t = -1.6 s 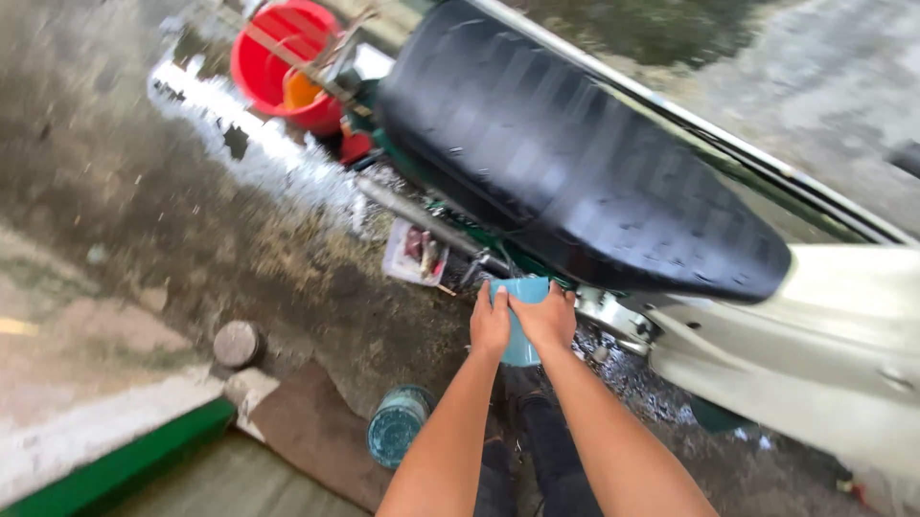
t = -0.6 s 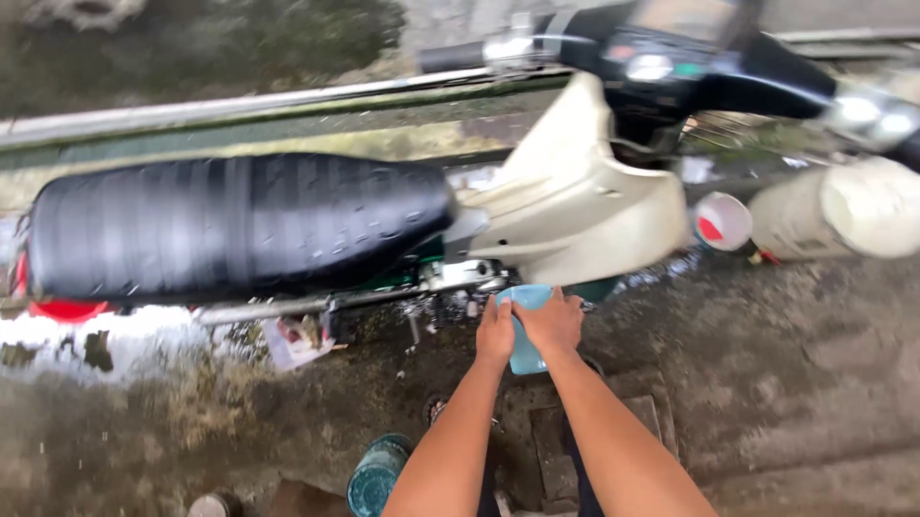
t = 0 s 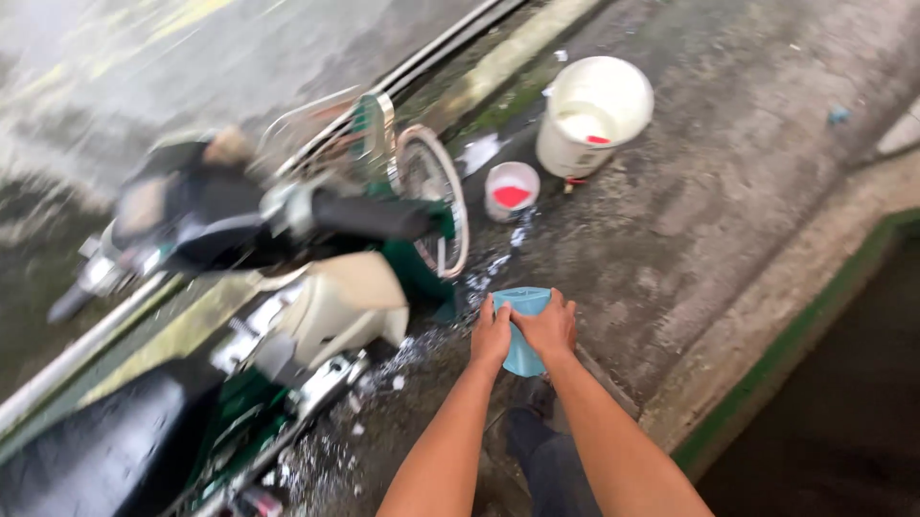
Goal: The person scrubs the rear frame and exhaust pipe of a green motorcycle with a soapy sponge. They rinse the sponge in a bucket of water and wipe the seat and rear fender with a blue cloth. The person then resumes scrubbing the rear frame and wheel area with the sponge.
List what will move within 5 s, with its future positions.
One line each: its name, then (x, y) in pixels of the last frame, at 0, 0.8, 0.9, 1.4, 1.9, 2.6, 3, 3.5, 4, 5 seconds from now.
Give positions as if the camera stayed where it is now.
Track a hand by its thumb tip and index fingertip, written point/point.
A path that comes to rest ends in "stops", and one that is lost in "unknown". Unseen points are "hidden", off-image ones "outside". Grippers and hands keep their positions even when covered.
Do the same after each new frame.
light blue plastic container: (522, 325) (595, 225) (592, 211) (598, 126) (622, 77) (625, 84) (625, 84) (625, 84) hidden hidden
left hand: (507, 306)/(492, 299) (617, 183)/(590, 180) (618, 161)/(590, 158) (627, 84)/(599, 78) (661, 32)/(628, 33) (655, 1)/(623, 5) (628, 34)/(600, 38) (581, 128)/(549, 137) (637, 312)/(609, 340) outside
right hand: (507, 313)/(553, 295) (617, 185)/(656, 182) (617, 163)/(656, 160) (626, 84)/(662, 75) (659, 39)/(681, 27) (654, 8)/outside (631, 33)/(620, 9) (587, 124)/(556, 109) (632, 306)/(595, 315) outside

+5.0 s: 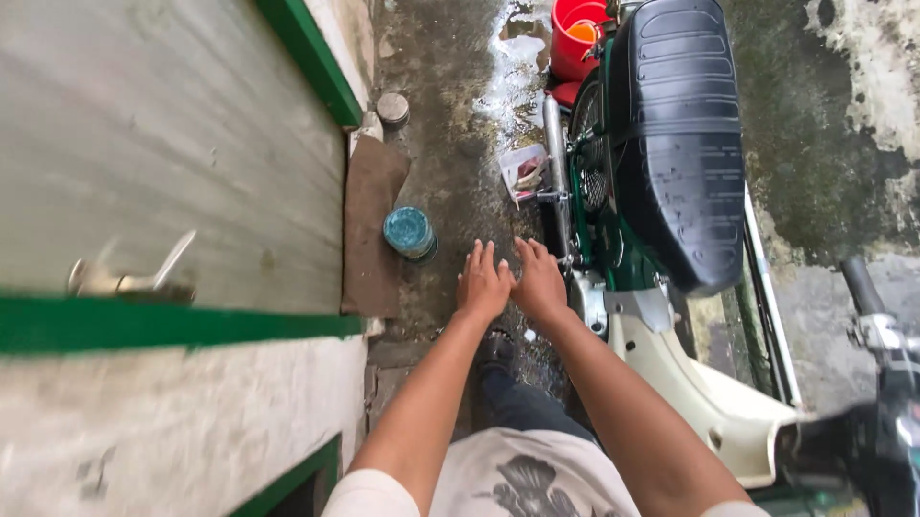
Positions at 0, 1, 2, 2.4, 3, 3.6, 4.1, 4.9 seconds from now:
cream scrub brush with pink tip: (530, 178) (530, 178) (530, 178) (530, 178) (530, 178) (530, 178) (530, 178) (572, 158)
left hand: (505, 266)/(492, 246) (613, 5)/outside (592, 66)/(601, 61) (563, 127)/(570, 118) (556, 142)/(563, 133) (557, 140)/(565, 132) (562, 143)/(567, 137) (553, 154)/(558, 149)
right hand: (509, 273)/(518, 240) (611, 17)/(633, 4) (586, 75)/(607, 78) (558, 136)/(573, 138) (557, 147)/(570, 145) (556, 146)/(571, 145) (562, 149)/(573, 153) (576, 141)/(581, 145)

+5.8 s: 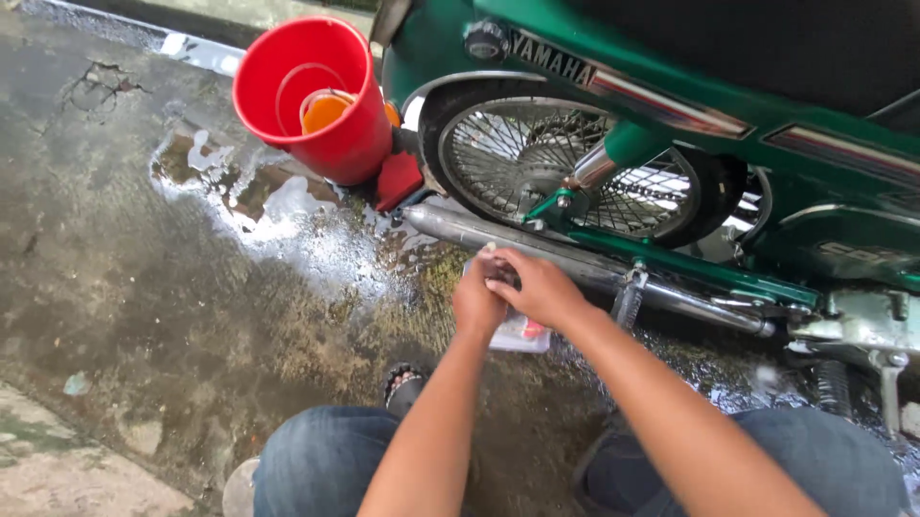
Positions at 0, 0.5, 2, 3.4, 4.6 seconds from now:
cream scrub brush with pink tip: (490, 261) (472, 232) (472, 232) (503, 243) (487, 242)
left hand: (499, 284)/(488, 266) (477, 250)/(470, 221) (488, 254)/(487, 215) (509, 261)/(510, 222) (499, 259)/(492, 229)
right hand: (496, 292)/(496, 259) (546, 283)/(552, 252) (549, 273)/(556, 237) stops

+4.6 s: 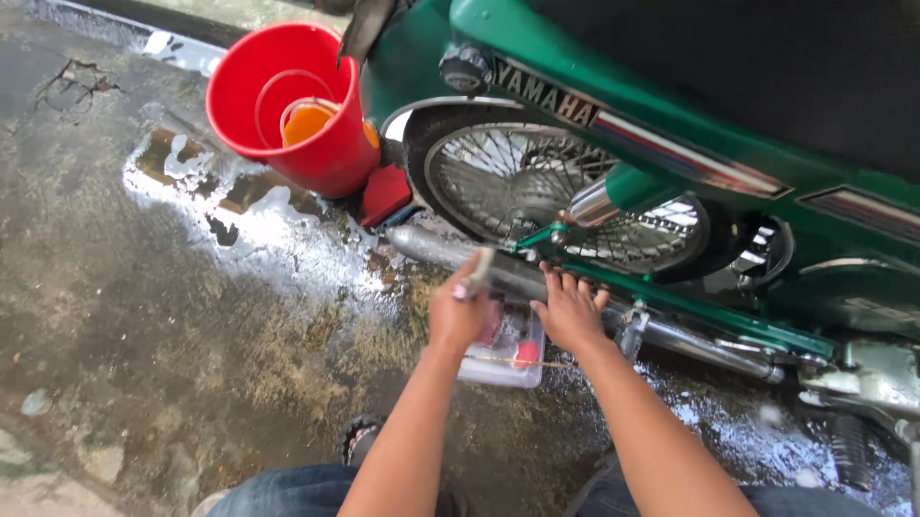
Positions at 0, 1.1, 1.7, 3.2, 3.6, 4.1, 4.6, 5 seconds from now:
cream scrub brush with pink tip: (474, 274) (467, 260) (484, 273) (482, 279) (464, 273) (459, 270) (441, 264) (439, 259)
left hand: (488, 285)/(482, 252) (474, 276)/(470, 240) (489, 283)/(483, 248) (479, 290)/(475, 256) (470, 284)/(464, 251) (460, 286)/(454, 255) (445, 274)/(436, 247) (446, 272)/(436, 242)

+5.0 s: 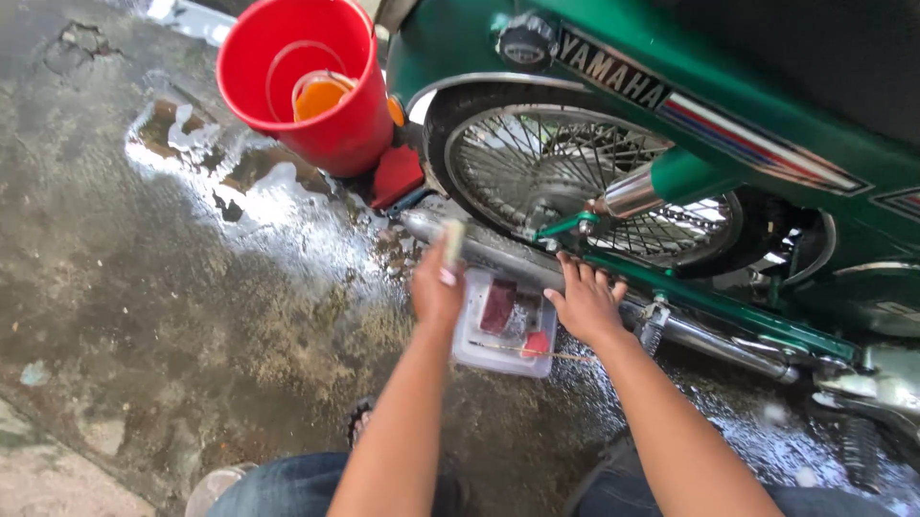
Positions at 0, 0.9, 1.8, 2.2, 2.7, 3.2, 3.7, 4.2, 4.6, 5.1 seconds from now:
cream scrub brush with pink tip: (451, 250) (459, 253) (514, 272) (516, 277) (528, 291) (528, 290) (512, 284) (499, 274) (493, 273) (490, 271)
left hand: (458, 263)/(450, 231) (472, 271)/(462, 235) (520, 293)/(514, 254) (520, 299)/(516, 257) (534, 309)/(534, 267) (532, 306)/(535, 263) (520, 295)/(517, 259) (511, 292)/(507, 255) (509, 289)/(504, 255) (506, 283)/(498, 252)
right hand: (551, 290)/(564, 256) (549, 292)/(564, 257) (592, 280)/(598, 264) (597, 278)/(617, 258) (590, 277)/(606, 255) (589, 281)/(612, 252) (588, 280)/(611, 263) (590, 276)/(609, 261) stops

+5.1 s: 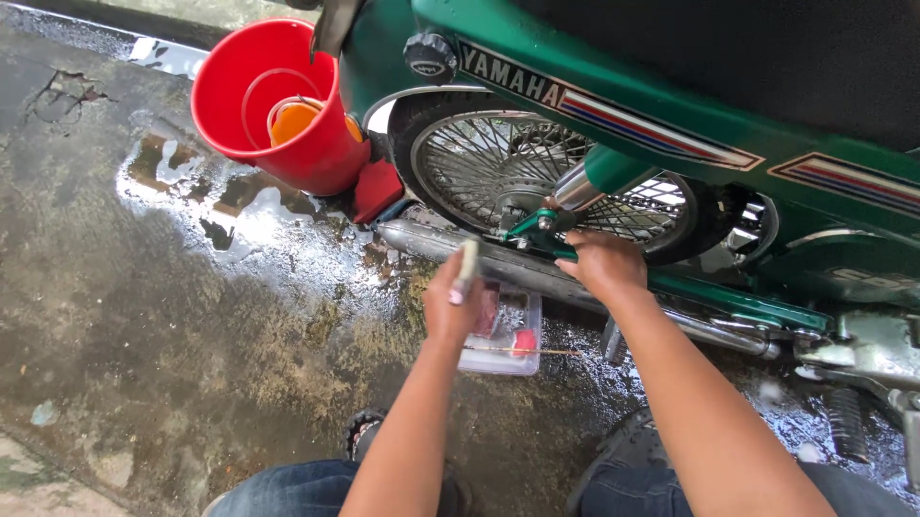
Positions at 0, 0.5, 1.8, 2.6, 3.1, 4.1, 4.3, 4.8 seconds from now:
cream scrub brush with pink tip: (464, 270) (480, 277) (471, 272) (466, 271) (486, 277) (489, 278) (468, 269) (486, 280)
left hand: (481, 279)/(470, 251) (493, 285)/(484, 255) (486, 283)/(475, 252) (480, 280)/(470, 248) (499, 288)/(491, 255) (496, 285)/(489, 253) (482, 281)/(471, 248) (497, 287)/(487, 254)

